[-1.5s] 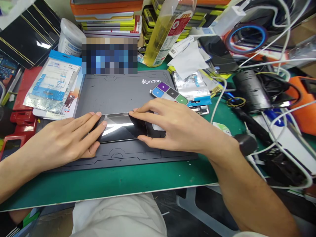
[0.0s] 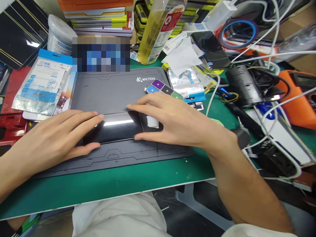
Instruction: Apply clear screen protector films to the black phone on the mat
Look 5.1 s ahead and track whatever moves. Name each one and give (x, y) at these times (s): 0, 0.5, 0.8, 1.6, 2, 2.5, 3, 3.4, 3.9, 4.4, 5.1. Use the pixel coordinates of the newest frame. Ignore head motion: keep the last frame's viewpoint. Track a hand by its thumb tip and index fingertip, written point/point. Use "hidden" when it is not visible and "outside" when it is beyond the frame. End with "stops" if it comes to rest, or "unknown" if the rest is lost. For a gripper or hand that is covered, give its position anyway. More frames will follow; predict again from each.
left hand: (94, 143)/(108, 116) (94, 139)/(105, 113) (92, 136)/(104, 113) (94, 140)/(105, 116) (96, 144)/(106, 115) (95, 141)/(105, 114) (95, 141)/(105, 111) (94, 142)/(107, 113) (94, 139)/(108, 112) (93, 141)/(104, 121) (95, 143)/(105, 123)
right hand: (132, 135)/(126, 110) (135, 134)/(129, 114) (137, 132)/(130, 115) stops

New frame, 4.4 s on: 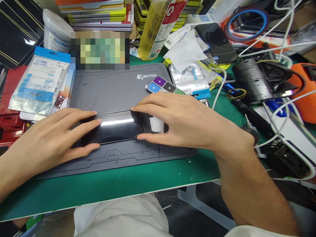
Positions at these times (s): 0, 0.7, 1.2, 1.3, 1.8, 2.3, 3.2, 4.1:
white cleaning wipe: (157, 124) (157, 124) (157, 124) (157, 124) (157, 124) (157, 124) (157, 124) (140, 131)
clear screen protector film: (113, 127) (112, 127) (113, 127) (112, 127) (111, 128) (111, 128) (109, 129) (105, 133)
left hand: (91, 142)/(103, 121) (94, 143)/(104, 123) (95, 145)/(105, 118) (95, 145)/(106, 115) (94, 143)/(101, 111) (94, 142)/(102, 113) (97, 146)/(101, 111) (101, 144)/(97, 114)
right hand: (137, 129)/(131, 114) (137, 131)/(130, 113) (134, 133)/(130, 113) (134, 132)/(130, 113) (134, 134)/(130, 112) (134, 133)/(130, 113) (136, 127)/(128, 107) (147, 123)/(136, 124)

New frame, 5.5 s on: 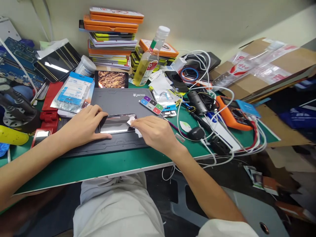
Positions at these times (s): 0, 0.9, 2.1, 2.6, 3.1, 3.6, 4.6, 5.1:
white cleaning wipe: (134, 125) (121, 129) (103, 125) (138, 128) (105, 122) (130, 116) (148, 108) (148, 118)
left hand: (111, 136)/(107, 116) (111, 135)/(107, 114) (105, 129)/(107, 114) (113, 137)/(109, 115) (111, 135)/(112, 108) (111, 135)/(111, 105) (109, 135)/(111, 109) (104, 131)/(116, 114)
right hand: (137, 124)/(128, 127) (127, 130)/(117, 132) (105, 129)/(100, 131) (142, 126)/(131, 126) (108, 126)/(99, 128) (132, 119)/(123, 118) (150, 97)/(140, 98) (135, 109)/(128, 110)

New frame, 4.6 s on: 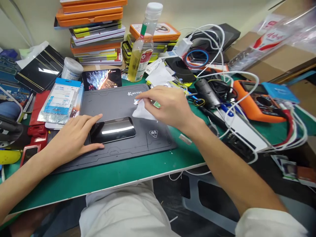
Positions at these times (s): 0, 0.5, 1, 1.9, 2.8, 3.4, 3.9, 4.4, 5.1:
white cleaning wipe: (143, 111) (144, 120) stops
left hand: (102, 144)/(102, 116) (96, 141)/(107, 122) (92, 142)/(108, 120) (92, 141)/(110, 123) (93, 143)/(109, 124) (92, 143)/(109, 125) (93, 142)/(108, 121) (99, 145)/(108, 119) (93, 142)/(105, 125)
right hand: (143, 98)/(134, 99) (129, 113)/(122, 114) (127, 119)/(124, 118) (128, 130)/(125, 119) (129, 134)/(124, 120) (128, 135)/(124, 120) (128, 133)/(125, 119) (130, 134)/(125, 119) (135, 134)/(125, 121)

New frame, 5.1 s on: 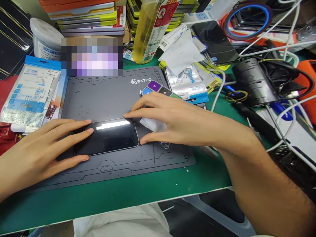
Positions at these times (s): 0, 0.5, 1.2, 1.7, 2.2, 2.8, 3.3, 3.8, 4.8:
left hand: (76, 153)/(93, 129) (81, 156)/(97, 129) (83, 155)/(95, 130) (84, 156)/(96, 130) (84, 157)/(96, 131) (85, 158)/(97, 132) (84, 158)/(98, 130) (84, 157)/(98, 131) (87, 159)/(97, 126)
right hand: (134, 143)/(122, 122) (131, 147)/(121, 121) (133, 144)/(121, 122) (132, 121)/(122, 122) (131, 119)/(123, 122) (131, 119)/(123, 122) (134, 120)/(123, 122) (130, 132)/(120, 121) (132, 150)/(121, 122)

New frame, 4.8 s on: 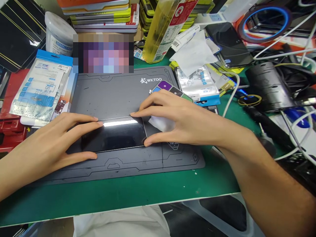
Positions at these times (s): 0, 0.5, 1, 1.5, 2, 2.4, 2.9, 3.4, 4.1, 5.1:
left hand: (94, 155)/(106, 122) (94, 153)/(105, 118) (94, 151)/(103, 117) (92, 149)/(103, 117) (94, 153)/(104, 116) (91, 149)/(103, 118) (93, 150)/(105, 118) (93, 154)/(104, 120) (92, 149)/(104, 123) (93, 152)/(106, 118)

